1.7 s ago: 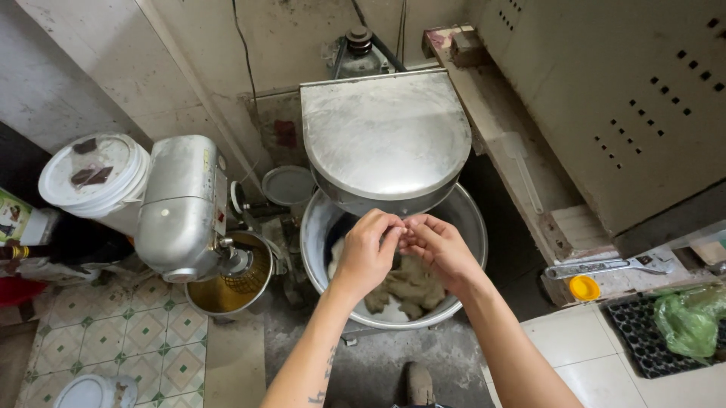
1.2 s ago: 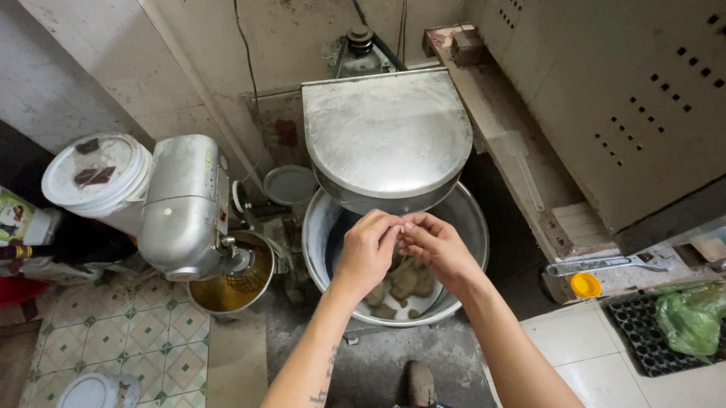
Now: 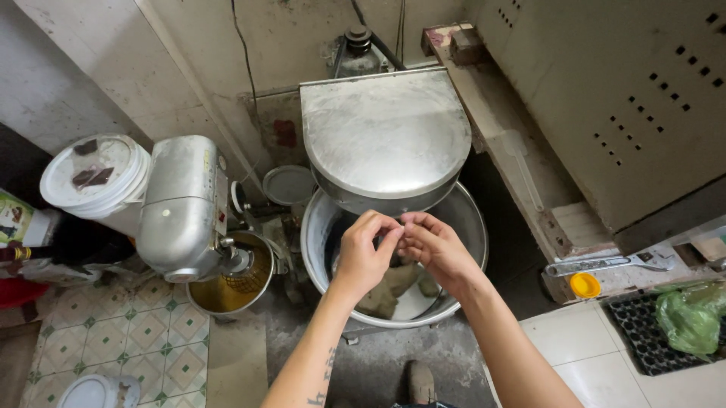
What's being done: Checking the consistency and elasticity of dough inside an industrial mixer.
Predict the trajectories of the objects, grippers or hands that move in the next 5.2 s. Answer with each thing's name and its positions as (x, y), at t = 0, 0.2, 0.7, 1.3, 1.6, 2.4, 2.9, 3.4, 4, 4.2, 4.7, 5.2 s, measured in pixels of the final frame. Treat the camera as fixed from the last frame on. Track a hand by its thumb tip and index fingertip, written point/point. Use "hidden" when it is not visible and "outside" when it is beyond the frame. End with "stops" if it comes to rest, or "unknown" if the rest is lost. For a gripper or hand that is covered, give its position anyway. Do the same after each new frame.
small piece of dough: hidden hidden hidden hidden hidden hidden hidden hidden (332, 259) (320, 254) (327, 233) (359, 205)
left hand: (399, 229)/(395, 226) (397, 231)/(395, 226) (383, 234)/(382, 229) (369, 246)/(366, 240) (349, 257)/(354, 250) (315, 278)/(315, 273) (313, 289)/(314, 286) (315, 298)/(316, 293) (315, 268)/(318, 261) (313, 255)/(314, 252) (310, 236)/(317, 232) (350, 205)/(355, 201)
right hand: (411, 224)/(405, 220) (410, 224)/(402, 220) (399, 226)/(392, 221) (386, 237)/(382, 228) (378, 255)/(374, 253) (388, 285)/(390, 283) (373, 264)/(380, 261) (393, 275)/(402, 274) (333, 263)/(335, 233) (322, 260)/(323, 239) (338, 224)/(330, 230) (376, 197)/(365, 204)

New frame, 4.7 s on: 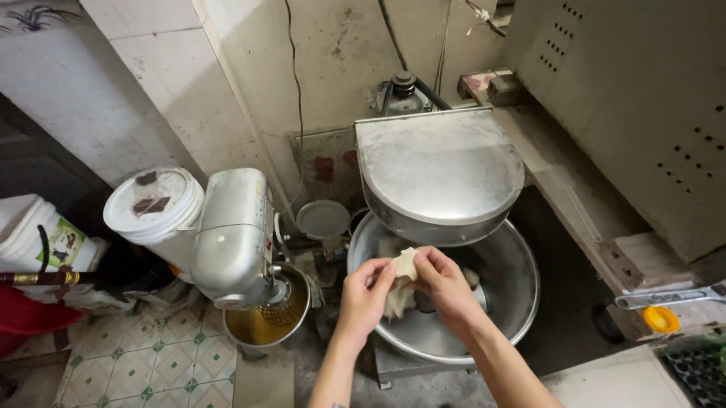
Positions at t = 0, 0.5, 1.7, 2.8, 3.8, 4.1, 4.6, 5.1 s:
small piece of dough: (406, 264) (437, 238) (458, 230) (457, 237) (376, 246) (332, 257) (361, 245) (413, 266)
left hand: (392, 266)/(397, 263) (431, 238)/(433, 235) (455, 227)/(452, 228) (438, 229)/(446, 233) (366, 235)/(362, 229) (325, 249)/(325, 247) (352, 251)/(354, 247) (398, 259)/(402, 258)
right hand: (417, 256)/(407, 261) (454, 231)/(442, 238) (465, 224)/(455, 231) (474, 223)/(464, 232) (371, 224)/(365, 226) (336, 247)/(329, 249) (375, 227)/(372, 239) (433, 243)/(424, 254)

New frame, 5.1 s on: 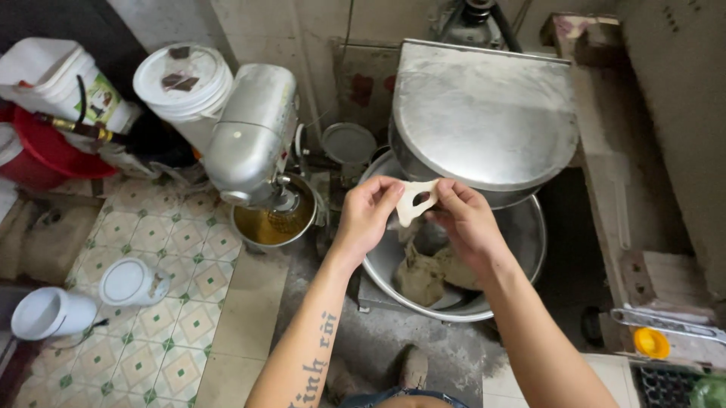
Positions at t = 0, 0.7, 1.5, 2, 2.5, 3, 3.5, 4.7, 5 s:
small piece of dough: (414, 199) (440, 226) (456, 229) (427, 251) (449, 269) (443, 277) hidden hidden hidden
left hand: (400, 188)/(405, 189) (438, 214)/(437, 210) (442, 217)/(446, 215) (423, 240)/(424, 240) (343, 246)/(347, 240) (340, 246)/(346, 241) (347, 245)/(351, 243) (353, 237)/(356, 236) (355, 237)/(357, 234)
right hand: (442, 182)/(429, 190) (449, 207)/(435, 195) (468, 212)/(458, 218) (438, 242)/(432, 245) (456, 270)/(454, 270) (449, 278)/(455, 278) (431, 275)/(436, 276) (417, 273)/(425, 273) (418, 269)/(418, 269)

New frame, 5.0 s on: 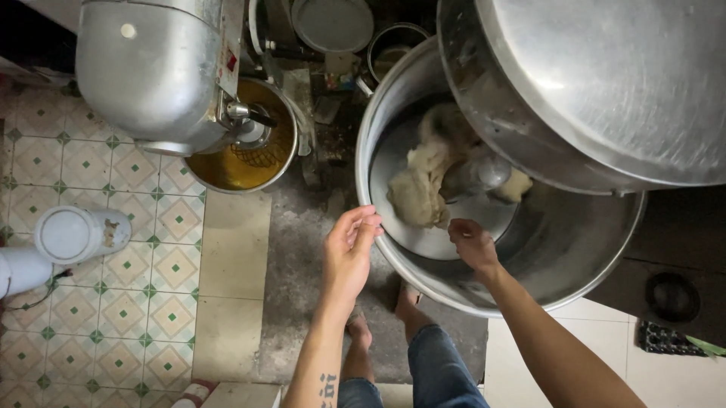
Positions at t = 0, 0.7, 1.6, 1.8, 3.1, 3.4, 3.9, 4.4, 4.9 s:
small piece of dough: hidden hidden hidden (471, 235) (511, 189) (572, 203) (530, 197) (481, 197) (680, 287)
left hand: (372, 220)/(374, 210) (379, 207)/(382, 199) (385, 241)/(386, 228) (414, 237)/(416, 224) (497, 171)/(482, 174) (500, 197)/(525, 190) (472, 173)/(483, 168) (473, 162)/(475, 168) (693, 264)/(670, 184)
right hand: (451, 228)/(450, 225) (444, 205)/(445, 201) (481, 239)/(482, 247) (476, 246)/(459, 238) (586, 177)/(503, 176) (650, 157)/(578, 178) (626, 198)/(559, 189) (540, 214)/(499, 211) outside/(710, 204)

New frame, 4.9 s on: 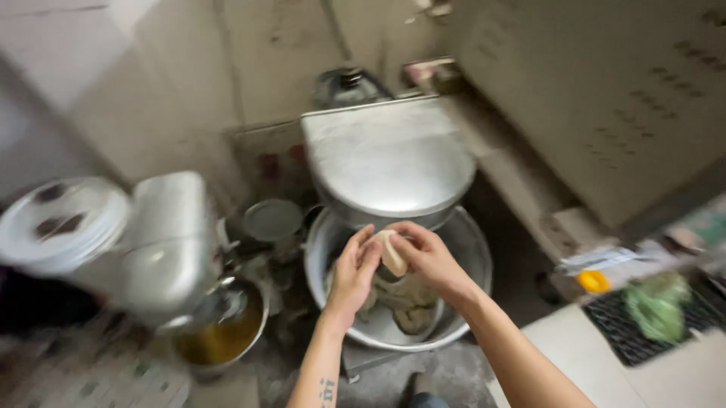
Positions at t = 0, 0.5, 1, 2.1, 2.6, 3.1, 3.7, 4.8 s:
small piece of dough: (390, 252) (535, 229) (480, 239) (539, 232) (470, 230) (410, 257) (394, 273) (409, 307)
left hand: (377, 243)/(378, 232) (533, 226)/(536, 223) (475, 232)/(481, 232) (543, 206)/(549, 214) (446, 214)/(457, 215) (397, 227)/(407, 232) (363, 248)/(376, 255) (389, 281)/(396, 289)
right hand: (397, 234)/(387, 233) (562, 232)/(548, 233) (491, 226)/(485, 227) (576, 209)/(543, 219) (497, 203)/(483, 211) (429, 235)/(417, 244) (415, 237)/(407, 247) (430, 279)/(423, 291)

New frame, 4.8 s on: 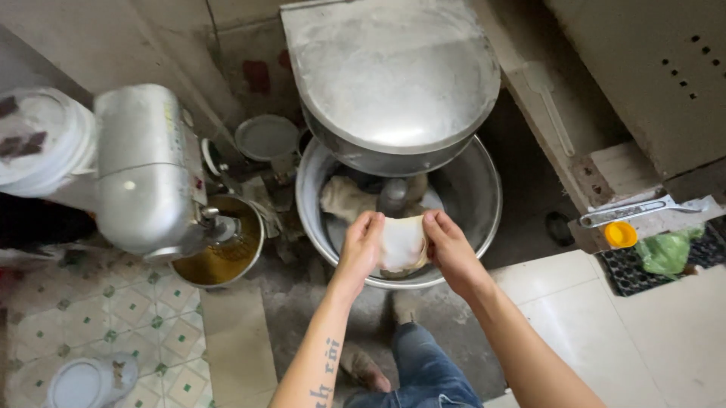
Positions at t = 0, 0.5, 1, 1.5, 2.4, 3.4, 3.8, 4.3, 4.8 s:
small piece of dough: hidden hidden hidden hidden hidden (374, 226) (361, 218) (360, 213) (358, 224)
left hand: (380, 215)/(389, 224) (361, 249)/(359, 245) (338, 255)/(338, 254) (339, 251)/(342, 249) (335, 252)/(341, 252) (376, 228)/(374, 228) (357, 221)/(358, 220) (354, 214)/(357, 214) (350, 221)/(359, 217)
right hand: (428, 214)/(419, 227) (411, 246)/(413, 245) (403, 250)/(409, 241) (402, 259)/(404, 251) (411, 231)/(409, 224) (381, 230)/(377, 209) (375, 213)/(364, 220) (372, 204)/(361, 209) (366, 209)/(358, 208)

